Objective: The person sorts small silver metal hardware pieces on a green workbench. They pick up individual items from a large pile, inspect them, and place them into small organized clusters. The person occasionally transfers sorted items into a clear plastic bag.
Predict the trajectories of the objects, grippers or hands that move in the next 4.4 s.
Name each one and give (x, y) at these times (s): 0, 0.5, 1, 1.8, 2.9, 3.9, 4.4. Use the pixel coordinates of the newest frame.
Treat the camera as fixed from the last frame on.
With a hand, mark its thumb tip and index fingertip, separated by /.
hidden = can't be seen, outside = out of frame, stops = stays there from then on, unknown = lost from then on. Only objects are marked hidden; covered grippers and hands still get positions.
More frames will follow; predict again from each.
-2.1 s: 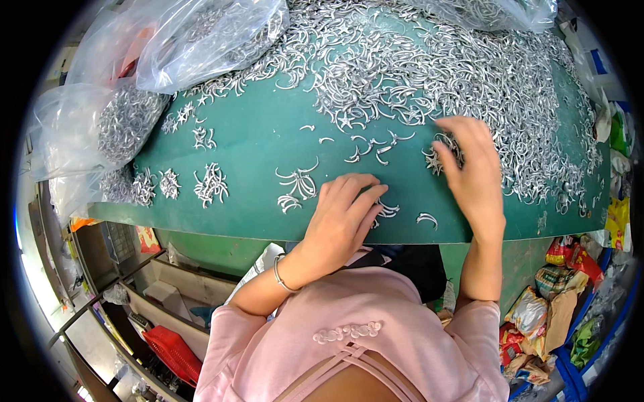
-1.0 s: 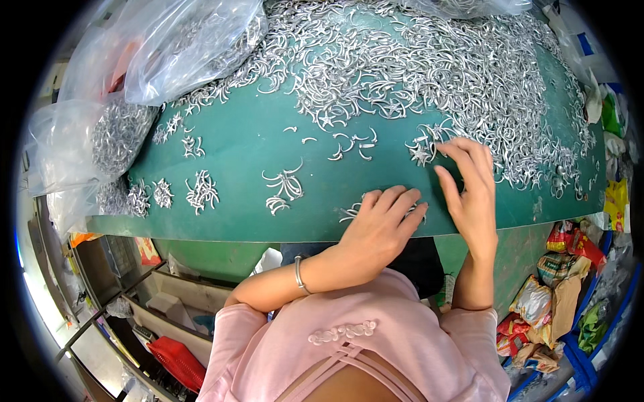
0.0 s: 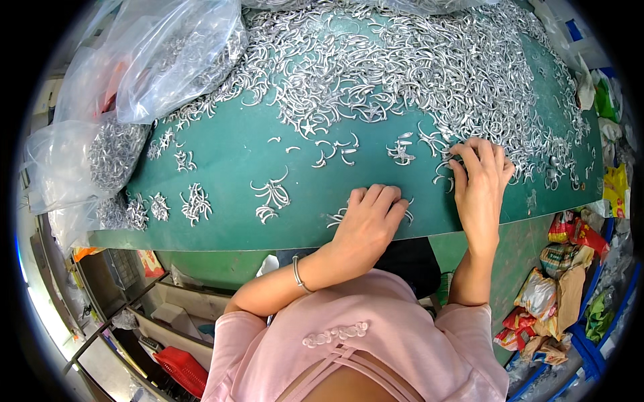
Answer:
right hand: (454, 164)/(457, 151) (469, 148)/(473, 142) (474, 144)/(478, 142) (427, 176)/(434, 174) (440, 124)/(444, 117) (444, 164)/(446, 160) (402, 157)/(400, 139)

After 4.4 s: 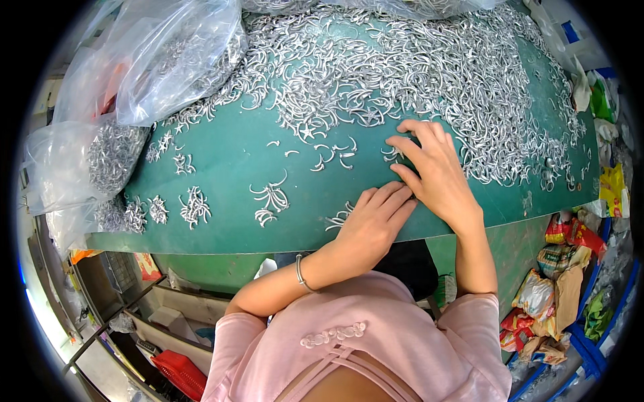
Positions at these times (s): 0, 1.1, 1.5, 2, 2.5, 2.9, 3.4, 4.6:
small bunch of silver metal pieces: (393, 155) hidden hidden (293, 204) (308, 200) (305, 199) (306, 199) (215, 187)
left hand: (396, 223)/(413, 200) (388, 217)/(393, 189) (332, 192)/(348, 177) (311, 203)/(323, 180) (324, 201)/(341, 176) (319, 200)/(338, 176) (322, 199)/(341, 176) (210, 180)/(226, 158)
right hand: (399, 160)/(397, 143) (402, 168)/(407, 158) (370, 167)/(366, 151) (374, 161)/(365, 144) (371, 147)/(370, 139) (380, 144)/(376, 133) (361, 143)/(359, 136) (366, 160)/(362, 154)

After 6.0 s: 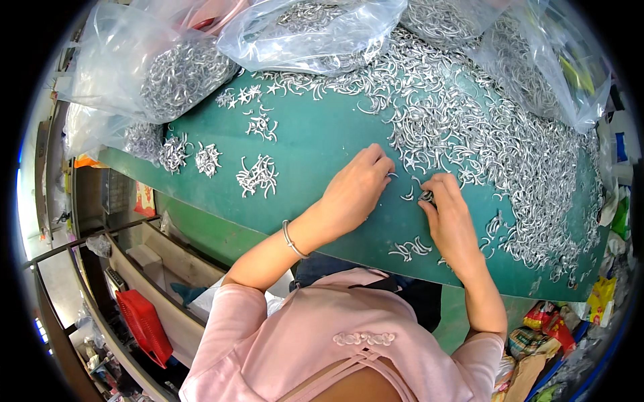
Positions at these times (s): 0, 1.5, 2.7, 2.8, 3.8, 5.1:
bunch of curved silver pieces: (415, 190) (347, 151) (302, 180) stops
left hand: (385, 183)/(393, 167) (291, 198)/(284, 177) (284, 188)/(281, 167) (284, 189)/(281, 168) (365, 198)/(377, 177) (397, 189)/(400, 180)
right hand: (423, 208)/(425, 184) (357, 158)/(346, 140) (363, 214)/(349, 187) (370, 214)/(356, 187) (477, 176)/(480, 166) (436, 155)/(440, 153)

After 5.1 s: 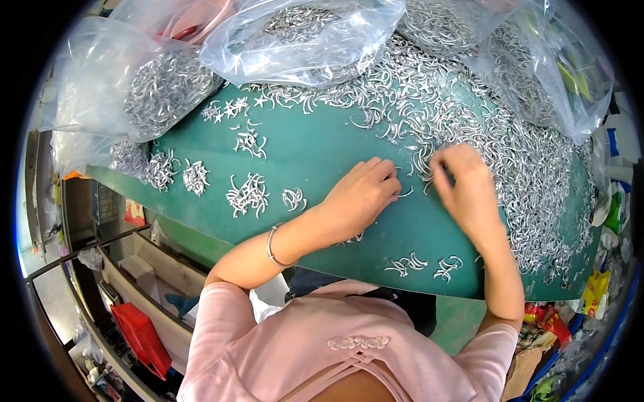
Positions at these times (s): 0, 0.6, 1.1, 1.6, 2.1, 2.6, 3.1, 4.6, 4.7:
left hand: (392, 204)/(395, 194) (395, 214)/(401, 206) (396, 224)/(400, 214) (384, 188)/(389, 172) (383, 183)/(392, 170) (396, 232)/(417, 211) (398, 229)/(402, 217) (403, 225)/(416, 211) (396, 234)/(411, 220)
right hand: (432, 168)/(437, 167) (432, 176)/(431, 153) (466, 160)/(470, 147) (455, 160)/(458, 152) (436, 205)/(434, 196) (436, 160)/(434, 142) (422, 166)/(421, 154) (431, 199)/(429, 187) (431, 193)/(427, 181)

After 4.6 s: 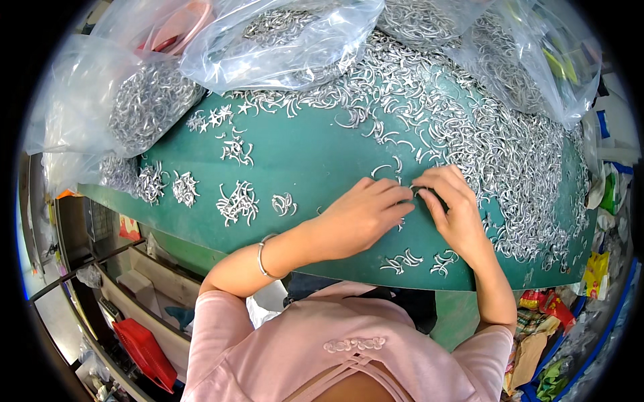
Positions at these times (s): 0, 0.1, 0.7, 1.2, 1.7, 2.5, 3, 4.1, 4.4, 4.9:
few short silver metal pieces: hidden hidden hidden hidden hidden hidden hidden hidden (405, 186) (420, 187)
left hand: (395, 223)/(407, 207) (388, 232)/(402, 217) (376, 193)/(383, 179) (365, 166)/(365, 157) (323, 170)/(324, 149) (367, 198)/(395, 180) (381, 201)/(401, 190) (381, 189)/(384, 181) (382, 192)/(391, 180) (378, 190)/(391, 181)
right hand: (421, 195)/(418, 183) (421, 188)/(416, 177) (404, 178)/(403, 157) (404, 181)/(407, 171) (404, 178)/(406, 168) (448, 201)/(449, 190) (436, 194)/(439, 184) (420, 184)/(424, 178) (412, 201)/(413, 182) (417, 194)/(420, 187)

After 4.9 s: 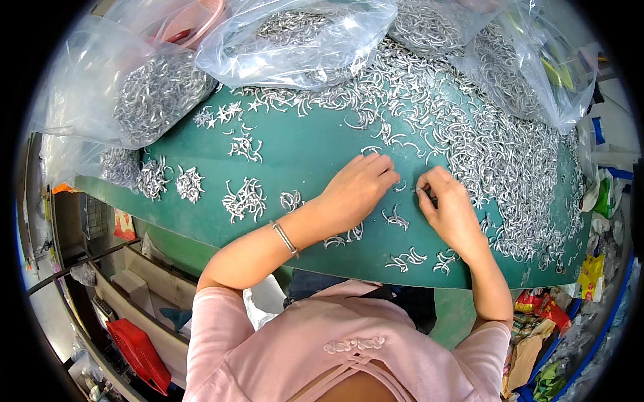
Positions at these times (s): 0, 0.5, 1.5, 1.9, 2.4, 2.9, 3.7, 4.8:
few short silver metal pieces: (423, 188) (400, 175) (227, 185) (195, 185) hidden hidden hidden hidden
pinch of small silver pieces: hidden hidden hidden hidden (359, 175) (333, 145) (343, 156) hidden
left hand: (383, 190)/(396, 181) (391, 167)/(400, 168) (226, 190)/(228, 157) (192, 196)/(188, 171) (350, 162)/(374, 162) (344, 147)/(354, 136) (340, 148)/(356, 138) (345, 153)/(355, 143)
right hand: (420, 195)/(423, 187) (409, 176)/(410, 170) (409, 197)/(410, 188) (404, 202)/(404, 192) (369, 180)/(369, 169) (367, 130)/(371, 120) (372, 129)/(371, 120) (382, 141)/(379, 124)

